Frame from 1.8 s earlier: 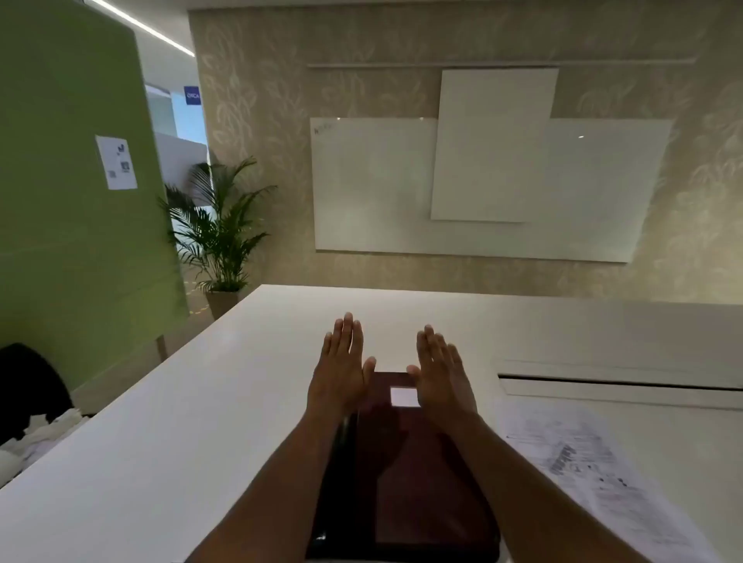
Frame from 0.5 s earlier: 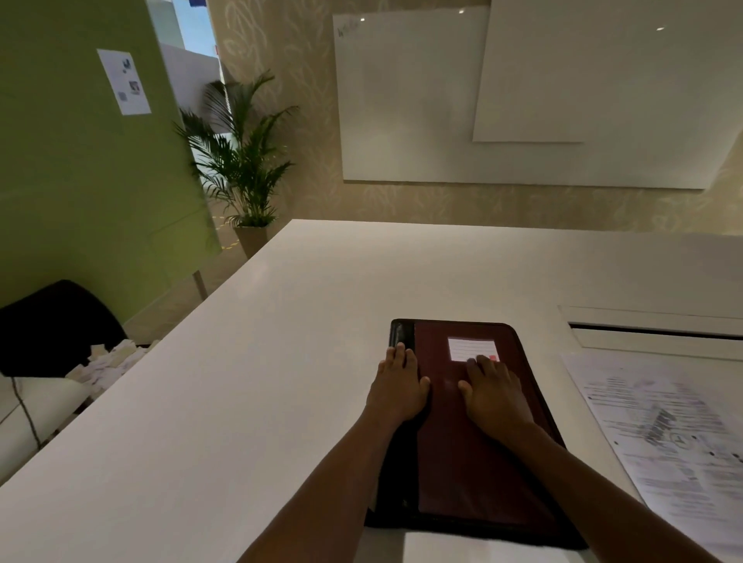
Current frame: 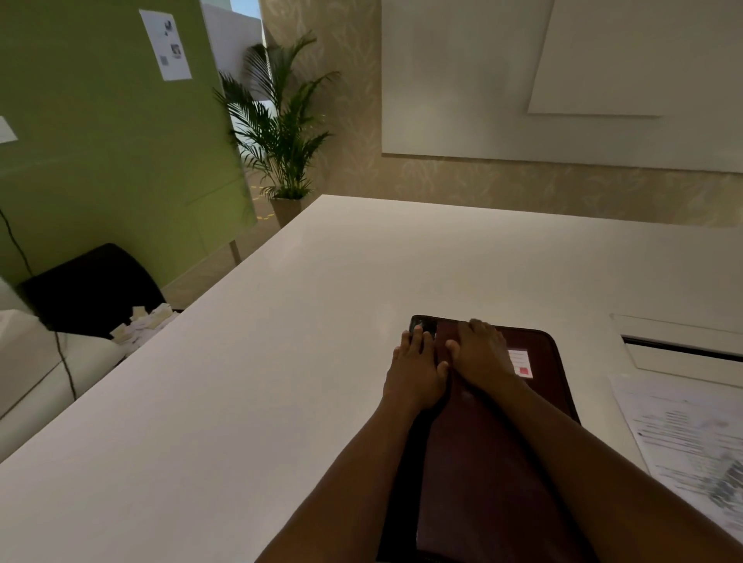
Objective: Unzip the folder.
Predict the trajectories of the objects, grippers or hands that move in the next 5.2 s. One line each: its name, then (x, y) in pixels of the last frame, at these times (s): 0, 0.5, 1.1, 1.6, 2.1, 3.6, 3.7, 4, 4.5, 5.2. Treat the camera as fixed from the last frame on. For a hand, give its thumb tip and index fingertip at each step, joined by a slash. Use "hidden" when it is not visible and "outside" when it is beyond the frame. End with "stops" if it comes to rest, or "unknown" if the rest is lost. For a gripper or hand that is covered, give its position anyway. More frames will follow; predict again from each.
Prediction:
left hand: (444, 361)/(425, 330) (443, 361)/(423, 328) (443, 361)/(424, 328) (443, 360)/(423, 328) (443, 360)/(424, 328) (445, 363)/(424, 332) (445, 363)/(424, 333) (442, 373)/(419, 341) (439, 448)/(412, 391) (430, 535)/(403, 444)
right hand: (451, 341)/(462, 330) (422, 314)/(437, 318) (440, 317)/(445, 317) (512, 324)/(517, 324) (559, 343)/(563, 346) (605, 416)/(591, 419) (609, 426)/(596, 428) (610, 441)/(600, 447) (618, 505)/(613, 515) outside

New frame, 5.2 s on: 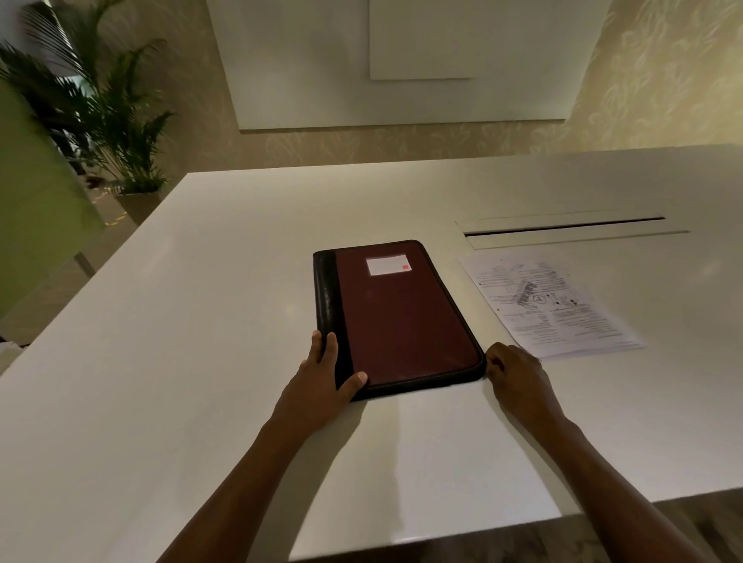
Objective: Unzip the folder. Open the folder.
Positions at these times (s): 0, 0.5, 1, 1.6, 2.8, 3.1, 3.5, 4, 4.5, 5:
left hand: (364, 372)/(331, 329) (355, 396)/(328, 344) (342, 406)/(327, 346) (309, 413)/(325, 351) (300, 413)/(310, 382) (313, 394)/(315, 373) (347, 371)/(333, 347) (361, 345)/(328, 319) (366, 328)/(331, 297) (408, 246)/(390, 218)
right hand: (499, 367)/(496, 373) (489, 381)/(485, 393) (448, 389)/(446, 402) (390, 398)/(387, 412) (325, 411)/(324, 422) (339, 402)/(340, 410) (401, 363)/(404, 352) (439, 340)/(455, 323) (450, 309)/(455, 303) (435, 241)/(428, 252)

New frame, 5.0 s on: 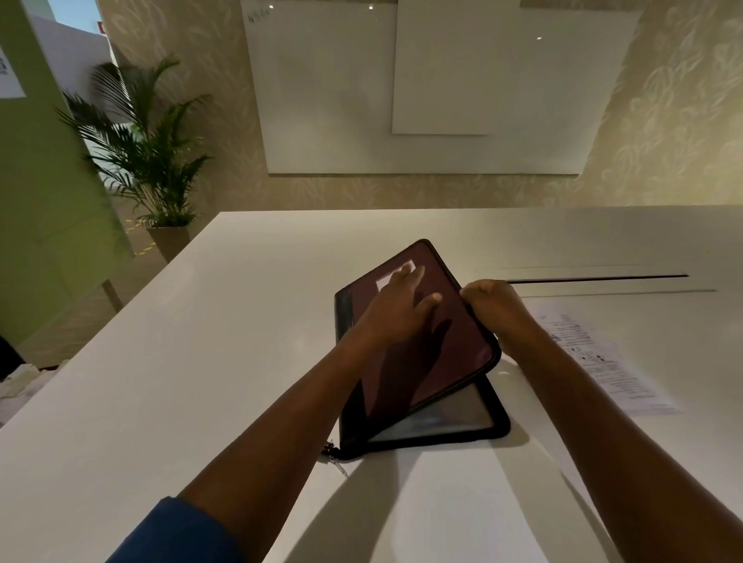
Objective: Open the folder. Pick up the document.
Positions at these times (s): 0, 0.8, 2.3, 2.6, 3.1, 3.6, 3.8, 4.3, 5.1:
maroon and black zippered folder: (412, 354) (392, 359) (334, 372) stops
stack of printed white papers: (586, 356) (586, 356) (586, 356) (586, 356) (586, 356) (586, 356) (586, 356) (571, 354) (579, 353)
left hand: (435, 295)/(417, 266) (384, 249)/(368, 244) (235, 354)/(189, 345) (232, 365)/(196, 354) (232, 363)/(210, 344) (381, 332)/(364, 309) (448, 317)/(430, 294) (520, 336)/(502, 330) (545, 328)/(535, 332)
right hand: (462, 292)/(455, 302) (396, 258)/(380, 263) (430, 360)/(438, 350) (432, 361)/(439, 344) (435, 363)/(444, 344) (493, 345)/(497, 321) (526, 340)/(531, 317) (586, 342)/(596, 332) (594, 340)/(603, 333)

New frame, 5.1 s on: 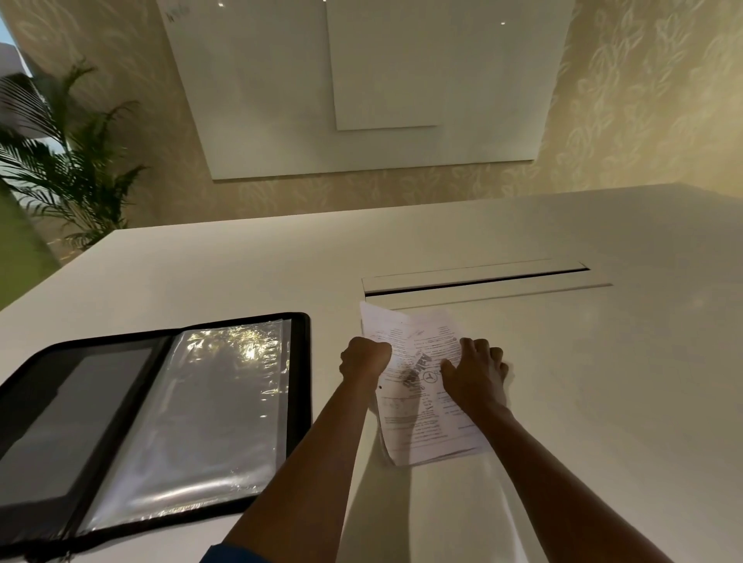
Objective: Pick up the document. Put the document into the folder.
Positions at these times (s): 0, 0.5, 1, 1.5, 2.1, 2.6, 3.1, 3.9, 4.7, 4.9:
maroon and black zippered folder: (134, 418) (134, 418) (134, 418) (134, 418) (134, 418) (134, 418) (134, 418) (126, 423) (124, 419) (129, 399)
stack of printed white papers: (427, 377) (433, 372) (421, 354) (380, 308) (378, 299) (323, 277) (327, 286) (354, 282) (365, 291) (368, 293)
left hand: (389, 351)/(383, 355) (395, 348)/(346, 334) (388, 344)/(387, 330) (346, 319)/(342, 307) (350, 331)/(345, 321) (311, 309)/(311, 305) (293, 302)/(292, 296) (313, 345)/(262, 333) (311, 360)/(277, 343) (305, 375)/(283, 366)
right hand: (446, 360)/(462, 350) (447, 360)/(462, 349) (440, 344)/(459, 335) (414, 311)/(417, 303) (402, 322)/(404, 314) (388, 325)/(389, 320) (359, 329)/(364, 302) (387, 308)/(386, 292) (399, 315)/(398, 300) (404, 319)/(403, 304)

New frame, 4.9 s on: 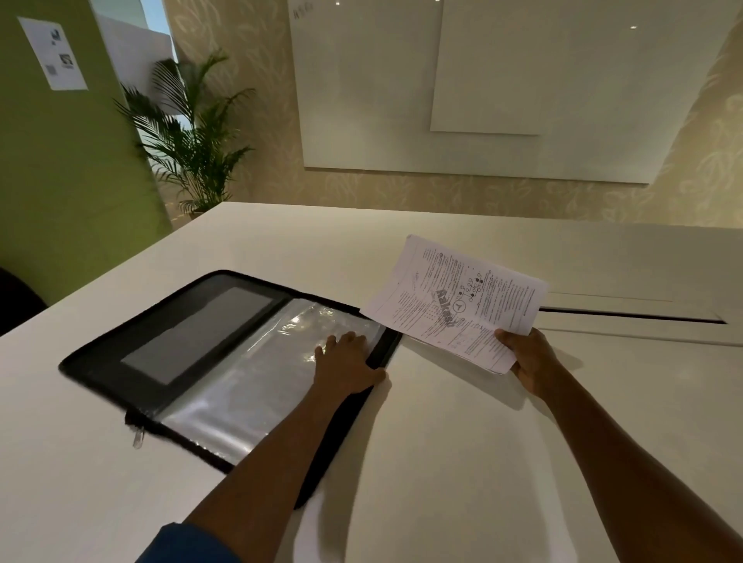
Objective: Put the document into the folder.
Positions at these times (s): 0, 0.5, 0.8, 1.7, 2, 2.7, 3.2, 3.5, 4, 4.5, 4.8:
maroon and black zippered folder: (226, 356) (263, 325) stops
stack of printed white papers: (456, 302) (458, 316) (455, 326) (445, 315) (452, 304) (443, 311) (426, 329) (427, 324) (423, 322) (422, 344) (421, 347)
left hand: (383, 371)/(361, 357) (339, 411)/(352, 364) (327, 380)/(333, 376) (336, 331)/(336, 343) (337, 339)/(334, 343) (337, 326)/(334, 332) (345, 340)/(336, 341) (344, 329)/(337, 331) (345, 331)/(335, 335) (346, 331)/(343, 310) (347, 331)/(347, 308)
right hand: (495, 337)/(497, 321) (500, 350)/(500, 336) (500, 359)/(501, 344) (486, 343)/(483, 327) (495, 332)/(494, 316) (485, 335)/(481, 319) (474, 344)/(467, 327) (475, 342)/(467, 326) (477, 330)/(470, 320) (462, 346)/(465, 343) (462, 327)/(491, 327)

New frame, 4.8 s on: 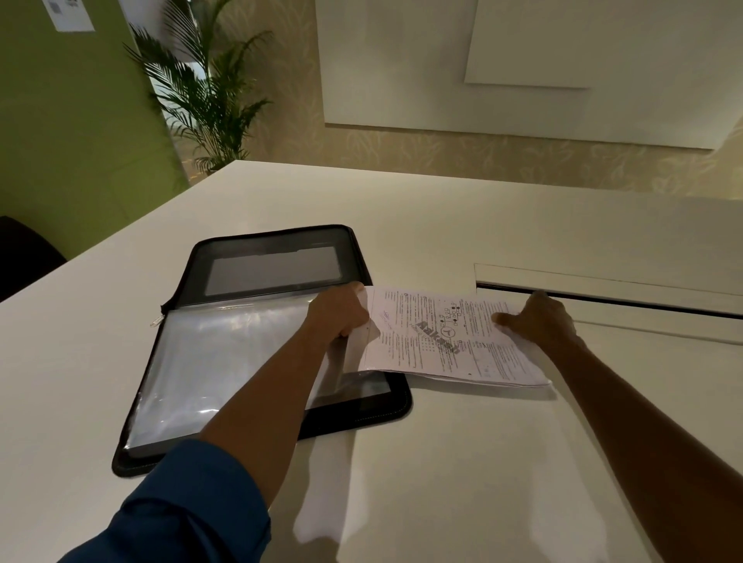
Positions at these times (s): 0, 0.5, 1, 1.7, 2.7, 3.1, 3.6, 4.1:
stack of printed white papers: (443, 335) (436, 336) (431, 337) (431, 329) (436, 330) (440, 334) (421, 347) (379, 352)
left hand: (361, 315)/(362, 288) (369, 310)/(363, 287) (354, 294)/(343, 296) (359, 292)/(351, 297) (362, 321)/(349, 301) (362, 331)/(349, 305) (366, 344)/(351, 315) (366, 343)/(352, 313)
right hand: (493, 317)/(527, 319) (392, 291)/(394, 285) (379, 287)/(377, 284) (369, 291)/(367, 287) (454, 307)/(476, 295) (479, 316)/(504, 307) (475, 321)/(493, 309) (439, 325)/(451, 310)

